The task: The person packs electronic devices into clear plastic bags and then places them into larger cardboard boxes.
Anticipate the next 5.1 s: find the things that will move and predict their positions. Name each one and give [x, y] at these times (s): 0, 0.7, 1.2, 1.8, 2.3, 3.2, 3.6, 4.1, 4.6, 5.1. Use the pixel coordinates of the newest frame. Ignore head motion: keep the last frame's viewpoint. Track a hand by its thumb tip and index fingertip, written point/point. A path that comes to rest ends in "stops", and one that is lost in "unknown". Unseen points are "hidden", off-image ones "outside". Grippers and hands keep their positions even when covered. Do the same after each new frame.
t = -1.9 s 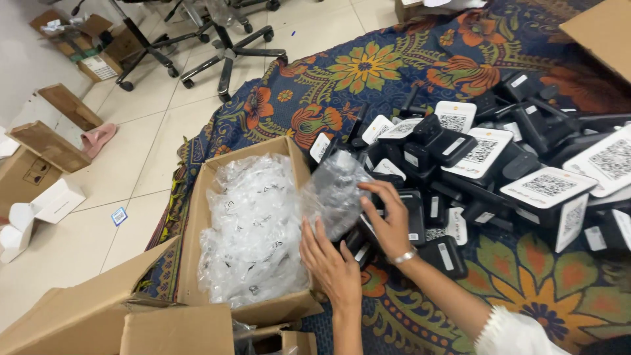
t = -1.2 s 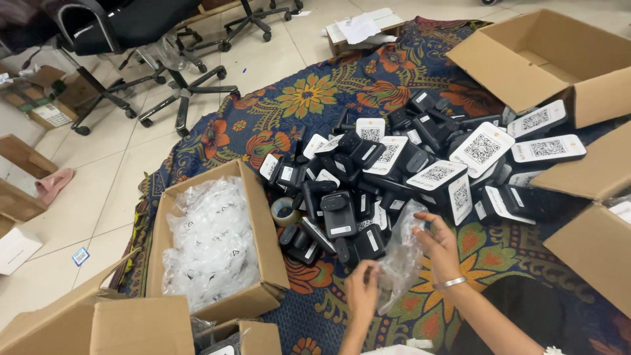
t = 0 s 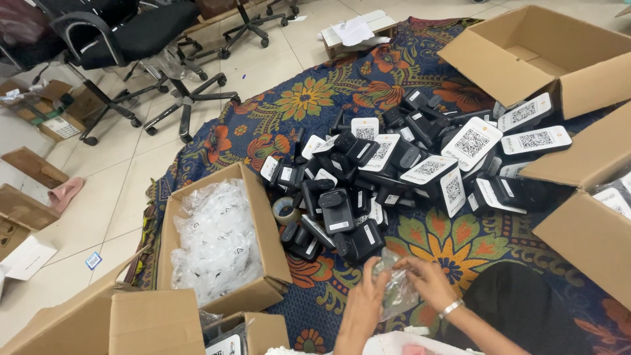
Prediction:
clear plastic bag: [394, 284] [363, 266] [361, 290] [380, 284] [358, 247] [388, 278] [389, 286] [382, 276] [388, 274] [385, 287]
black device with white QR face: [366, 239] [374, 239] [405, 256] [415, 250] [414, 264] [382, 286] [389, 298] stops
left hand: [371, 298]/[381, 271] [339, 260]/[337, 250] [340, 275]/[346, 253] [363, 256]/[374, 247] [382, 270]/[401, 234] [414, 281]/[401, 249] [365, 262]/[384, 239] [341, 247]/[339, 242] [377, 271]/[355, 249] [362, 261]/[369, 261]
right hand: [409, 275]/[399, 265] [386, 241]/[367, 232] [422, 262]/[430, 255] [445, 255]/[427, 261] [432, 267]/[423, 276] [388, 268]/[386, 259] [408, 253]/[387, 251] [415, 233]/[414, 227] [401, 272]/[412, 243] [389, 263]/[381, 258]

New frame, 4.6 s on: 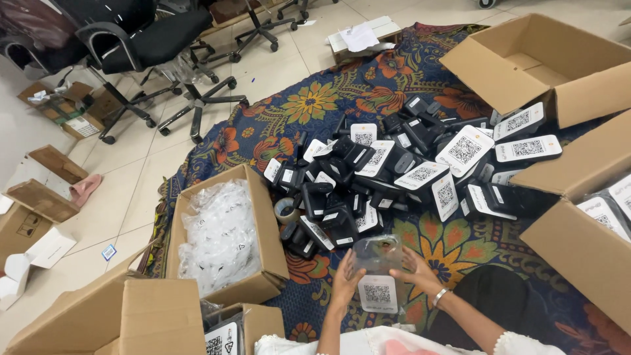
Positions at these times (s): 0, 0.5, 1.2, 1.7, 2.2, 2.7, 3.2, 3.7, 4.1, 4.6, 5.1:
clear plastic bag: [378, 273] [375, 286] [379, 293] [370, 276] [483, 222] outside outside outside outside outside hidden
black device with white QR face: [378, 293] [375, 297] [380, 299] [369, 273] [486, 224] outside outside outside outside outside hidden
left hand: [367, 270]/[348, 248] [356, 260]/[362, 260] [377, 288]/[368, 270] [358, 272]/[348, 272] [477, 248]/[459, 231] outside outside outside [589, 253]/[580, 251] [590, 215]/[591, 202] [374, 234]/[369, 223]
right hand: [391, 272]/[404, 244] [381, 262]/[374, 258] [371, 269]/[368, 264] [403, 258]/[405, 257] [501, 236]/[502, 216] outside outside outside outside [607, 202]/[602, 198] [386, 237]/[385, 225]

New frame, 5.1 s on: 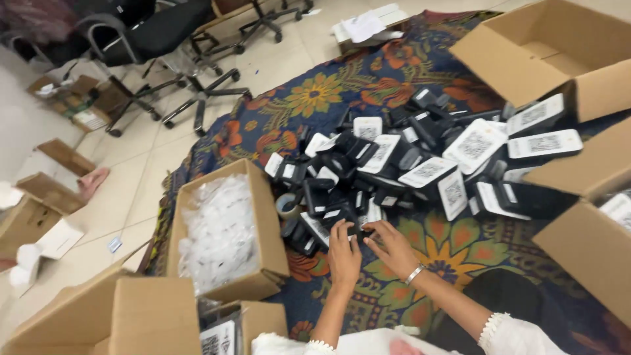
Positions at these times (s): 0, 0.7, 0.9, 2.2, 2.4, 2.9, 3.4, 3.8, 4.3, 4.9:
clear plastic bag: hidden hidden hidden [329, 247] [333, 251] [338, 257] [350, 246] [356, 253] [340, 260] [310, 252]
black device with white QR face: [340, 214] [340, 214] [340, 214] [340, 214] [340, 214] [340, 214] [340, 214] [340, 214] [340, 214] [341, 227]
left hand: [355, 237]/[351, 225] [243, 265]/[234, 257] [243, 266]/[230, 260] [321, 250]/[323, 240] [331, 259]/[325, 243] [339, 263]/[339, 245] [369, 278]/[338, 245] [373, 283]/[363, 262] [316, 278]/[328, 262] [289, 268]/[296, 247]
right hand: [365, 241]/[365, 228] [237, 262]/[233, 254] [237, 279]/[229, 272] [376, 280]/[384, 271] [376, 274]/[374, 276] [381, 268]/[371, 262] [383, 261]/[382, 243] [390, 269]/[379, 262] [401, 254]/[384, 264] [359, 236]/[345, 241]

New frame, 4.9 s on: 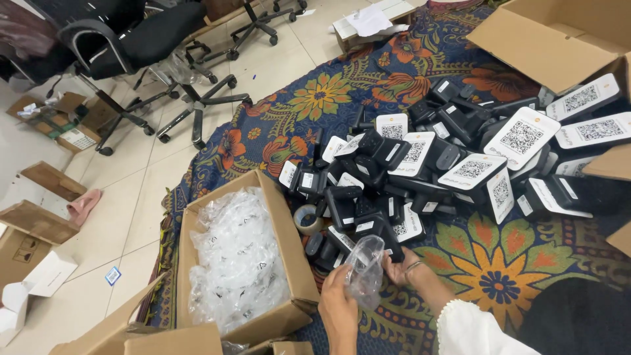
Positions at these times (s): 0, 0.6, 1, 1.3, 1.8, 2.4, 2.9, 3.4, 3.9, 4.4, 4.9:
clear plastic bag: [365, 271] [367, 258] [411, 260] [418, 254] [415, 254] [426, 269] [431, 298] [427, 285] [425, 280] [429, 296] [431, 301]
black device with white QR face: [380, 237] [438, 267] [462, 246] [460, 266] [449, 264] [427, 276] [429, 306] stops
left hand: [343, 292]/[348, 267] [356, 279]/[342, 258] [387, 280]/[389, 235] [394, 267]/[404, 222] [457, 296]/[472, 249] [478, 315]/[475, 259] [403, 277]/[419, 247] [366, 243]/[369, 231] [403, 268]/[391, 255] [407, 272]/[407, 265] [431, 297]/[422, 274]
right hand: [397, 244]/[384, 252] [454, 289]/[442, 289] [485, 263]/[468, 264] [480, 272]/[465, 270] [468, 276]/[462, 272] [440, 268]/[451, 252] [456, 273]/[435, 269] [472, 240]/[467, 235] [440, 277]/[442, 254] [425, 275]/[415, 246] [413, 271]/[416, 274]

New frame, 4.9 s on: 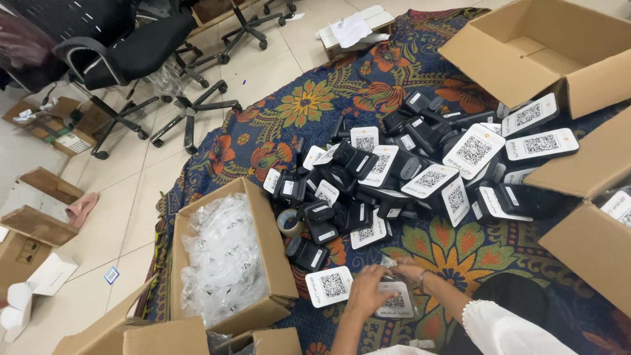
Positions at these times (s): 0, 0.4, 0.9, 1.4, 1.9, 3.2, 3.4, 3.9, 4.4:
clear plastic bag: [395, 293] [390, 279] [563, 211] outside outside hidden hidden hidden hidden
black device with white QR face: [394, 299] [390, 277] [569, 213] outside outside hidden hidden hidden hidden
clear plastic bag: hidden hidden hidden hidden hidden hidden hidden [243, 266] [319, 252]
left hand: [394, 289]/[387, 269] [374, 264]/[368, 262] [534, 236]/[508, 206] outside outside/[626, 250] [282, 275]/[274, 269] [271, 285]/[261, 279] [264, 282]/[255, 275] [275, 257]/[269, 251]
right hand: [386, 267]/[389, 269] [403, 244]/[408, 249] [574, 206]/[561, 187] outside outside [283, 265]/[278, 256] [263, 267]/[255, 260] [256, 266]/[251, 268] [344, 238]/[342, 231]

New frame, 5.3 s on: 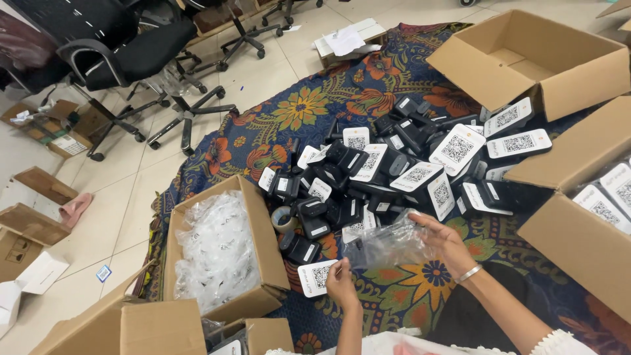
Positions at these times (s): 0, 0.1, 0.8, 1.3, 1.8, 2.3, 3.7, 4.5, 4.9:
clear plastic bag: [391, 244] [396, 238] [411, 250] [386, 238] [382, 236] [389, 282] [356, 265] [369, 250] [376, 252]
black device with white QR face: [318, 278] [318, 278] [318, 278] [318, 278] [318, 278] [318, 278] [407, 272] [408, 253] [394, 254]
left hand: [347, 258]/[349, 262] [344, 259]/[346, 261] [368, 239]/[374, 244] [352, 250]/[343, 236] [386, 262]/[369, 255] [375, 288]/[377, 263] [339, 272]/[339, 242] [365, 259]/[370, 225] [411, 291]/[417, 249]
right hand: [422, 236]/[411, 216] [428, 236]/[416, 214] [440, 241]/[423, 223] [437, 232]/[426, 210] [400, 260]/[393, 245] [399, 266]/[387, 254] [432, 269]/[428, 269] [429, 244]/[424, 245] [423, 258]/[419, 259]

